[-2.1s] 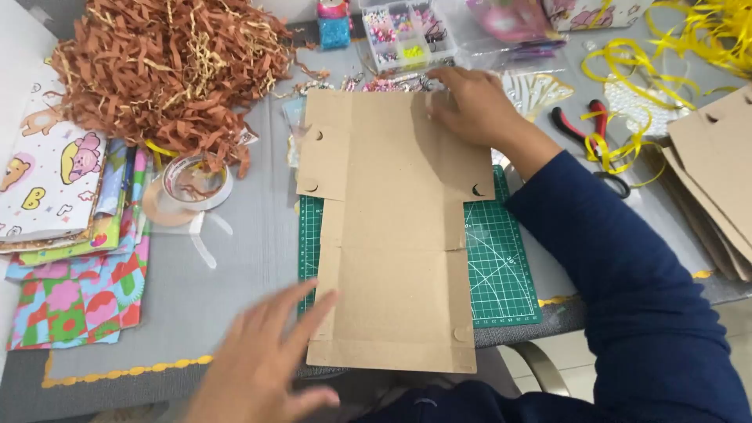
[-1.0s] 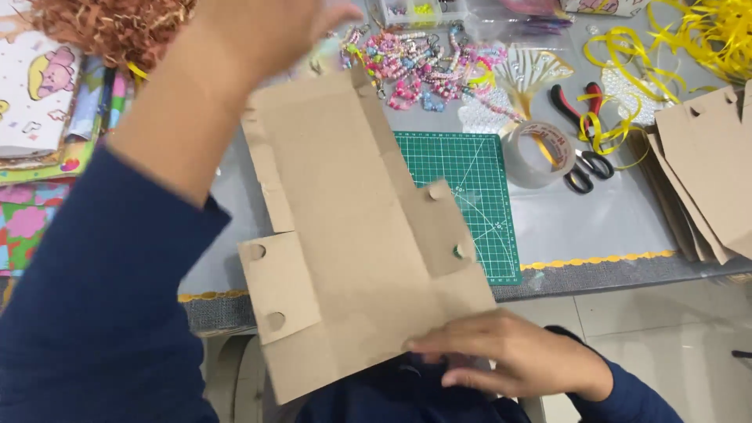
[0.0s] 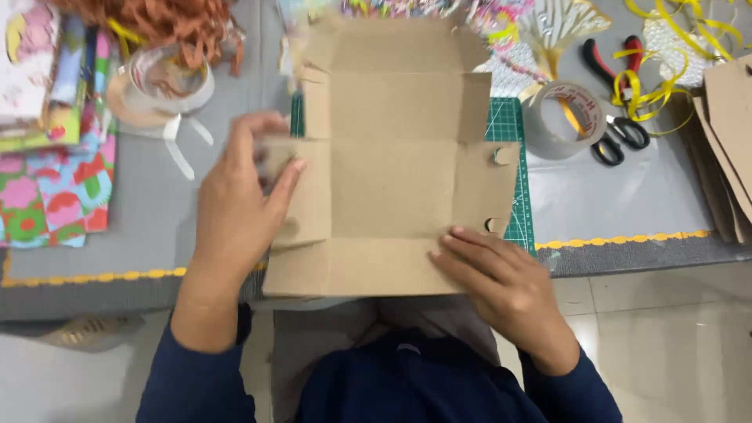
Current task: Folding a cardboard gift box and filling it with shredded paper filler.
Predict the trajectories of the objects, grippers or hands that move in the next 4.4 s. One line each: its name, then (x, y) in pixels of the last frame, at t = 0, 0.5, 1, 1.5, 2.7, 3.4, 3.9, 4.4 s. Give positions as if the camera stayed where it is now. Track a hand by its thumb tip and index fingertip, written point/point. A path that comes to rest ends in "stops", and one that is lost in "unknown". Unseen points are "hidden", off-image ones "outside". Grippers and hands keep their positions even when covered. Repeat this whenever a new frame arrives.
brown cardboard gift box blank: (394, 159) (397, 139) (397, 139) (398, 137) (397, 133) (382, 191) (393, 213) (387, 204)
left hand: (299, 170)/(276, 131) (310, 223)/(287, 187) (341, 231)/(346, 197) (379, 241)/(359, 181) (398, 257)/(367, 183) (307, 309)/(358, 267) (300, 274)/(291, 257) (319, 239)/(282, 194)
right hand: (460, 265)/(435, 256) (480, 222)/(505, 191) (451, 219)/(444, 191) (402, 241)/(403, 189) (409, 257)/(422, 186) (467, 290)/(449, 249) (505, 246)/(519, 237) (424, 234)/(429, 181)

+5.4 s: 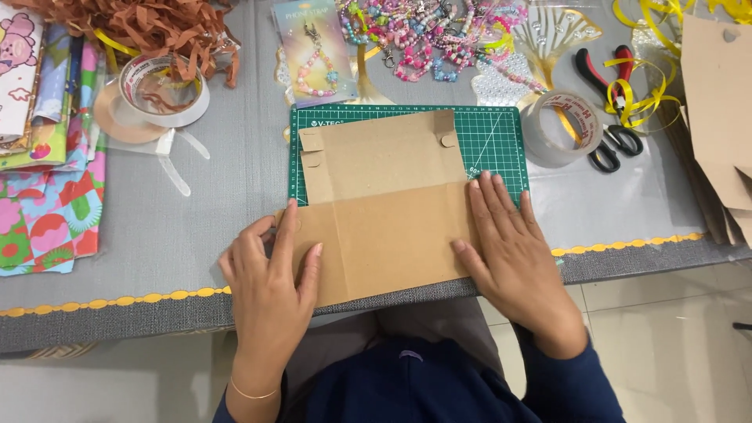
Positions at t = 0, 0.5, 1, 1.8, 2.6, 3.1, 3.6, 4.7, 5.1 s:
brown cardboard gift box blank: (390, 209) (393, 211) (391, 206) (347, 221) (334, 227) (333, 230) (340, 227) (361, 216) (369, 204)
left hand: (316, 246)/(295, 206) (310, 245)/(294, 210) (302, 234)/(305, 208) (377, 262)/(372, 211) (378, 264)/(373, 210) (358, 257)/(374, 214) (393, 262)/(375, 222) (349, 293)/(344, 297) (378, 285)/(371, 252)
right hand: (455, 243)/(470, 182) (325, 283)/(320, 216) (447, 229)/(447, 181) (433, 209)/(451, 166) (388, 204)/(363, 160) (391, 193)/(365, 163) (414, 202)/(412, 179) (441, 157)/(439, 127) (415, 190)/(395, 180)

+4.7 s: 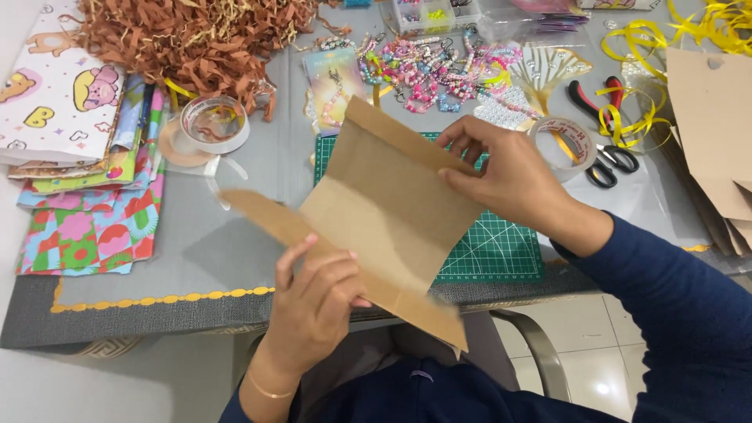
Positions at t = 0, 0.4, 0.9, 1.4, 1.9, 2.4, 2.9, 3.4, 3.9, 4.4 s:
brown cardboard gift box blank: (374, 223) (382, 215) (381, 211) (381, 212) (382, 212) (389, 211) (386, 181) (338, 184) (357, 162) (364, 164)
left hand: (363, 287)/(359, 292) (390, 288)/(384, 257) (393, 282)/(389, 240) (392, 280)/(390, 238) (392, 281)/(389, 237) (335, 260)/(311, 163) (309, 247)/(296, 169) (355, 286)/(357, 261) (442, 250)/(446, 202) (406, 275)/(422, 218)
right hand: (445, 173)/(442, 148) (423, 204)/(405, 194) (417, 225)/(387, 189) (359, 186)/(343, 141) (406, 234)/(391, 162) (457, 257)/(454, 170) (460, 134)/(458, 135) (351, 73)/(331, 18) (448, 239)/(443, 226) (454, 212)/(466, 180)

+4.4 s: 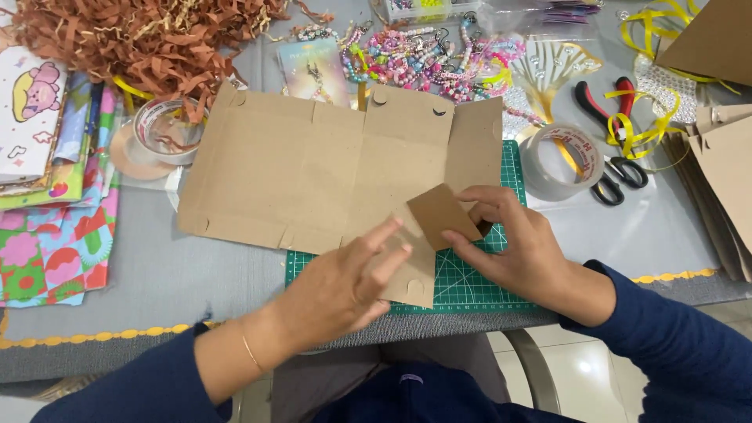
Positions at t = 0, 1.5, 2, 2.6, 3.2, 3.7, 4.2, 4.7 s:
brown cardboard gift box blank: (347, 182) (341, 150) stops
left hand: (394, 305)/(411, 251) (399, 234)/(398, 260) (403, 233)/(390, 261) (431, 243)/(408, 240) (406, 225)/(406, 237) stops
right hand: (448, 236)/(462, 203) (427, 236)/(431, 237) (427, 232)/(425, 237) stops

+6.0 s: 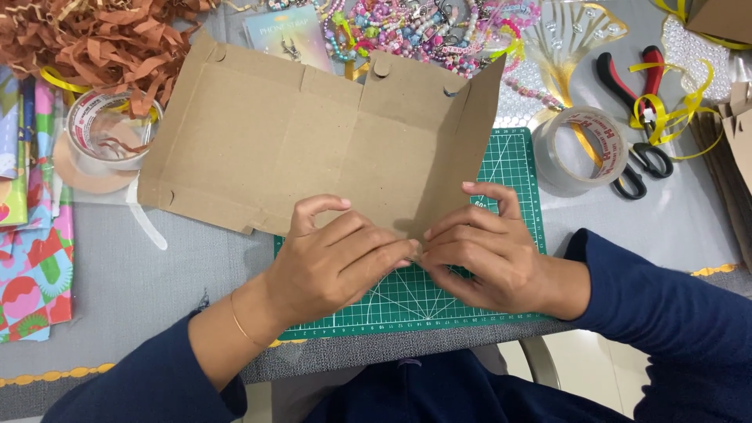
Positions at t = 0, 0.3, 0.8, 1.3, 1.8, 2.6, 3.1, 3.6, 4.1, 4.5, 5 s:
brown cardboard gift box blank: (327, 153) (328, 156) (375, 199) (419, 210) (366, 146) (364, 130) (372, 136) (375, 130) stops
left hand: (411, 247)/(409, 248) (395, 250)/(398, 267) (360, 346)/(356, 355) (258, 214)/(285, 226) (366, 283)/(337, 253) (333, 224)/(307, 223) (340, 246)/(328, 249) (354, 258)/(350, 247) (353, 258)/(346, 252) (354, 257)/(349, 251) (355, 252)/(346, 251)
right hand: (420, 254)/(428, 260) (417, 277)/(431, 255) (540, 271)/(527, 267) (429, 390)/(406, 367) (369, 304)/(350, 266) (378, 252)/(382, 249) (379, 252)/(384, 250) (382, 259)/(387, 260) (378, 264)/(384, 263) (376, 263)/(386, 265) (370, 265)/(382, 266)

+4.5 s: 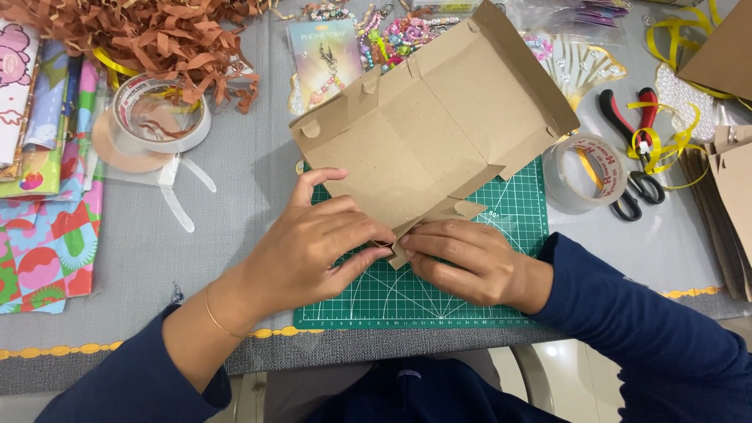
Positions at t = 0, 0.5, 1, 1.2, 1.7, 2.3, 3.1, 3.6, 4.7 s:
brown cardboard gift box blank: (425, 135) (424, 135) (427, 134) (427, 134) (427, 135) (432, 134) (433, 134) (428, 135) (442, 182)
left hand: (390, 252)/(387, 245) (392, 246)/(384, 245) (384, 237)/(382, 244) (384, 239)/(384, 246) (400, 250)/(388, 249) (398, 248)/(380, 256) (398, 256)/(391, 257) (381, 245)/(382, 246) (416, 260)/(417, 276)
right hand: (412, 258)/(420, 261) (407, 258)/(417, 261) (405, 251)/(416, 255) (404, 250)/(417, 255) (404, 244)/(412, 249) (407, 242)/(421, 253) (407, 242)/(393, 239) (416, 191)/(404, 186) (433, 249)/(434, 249)

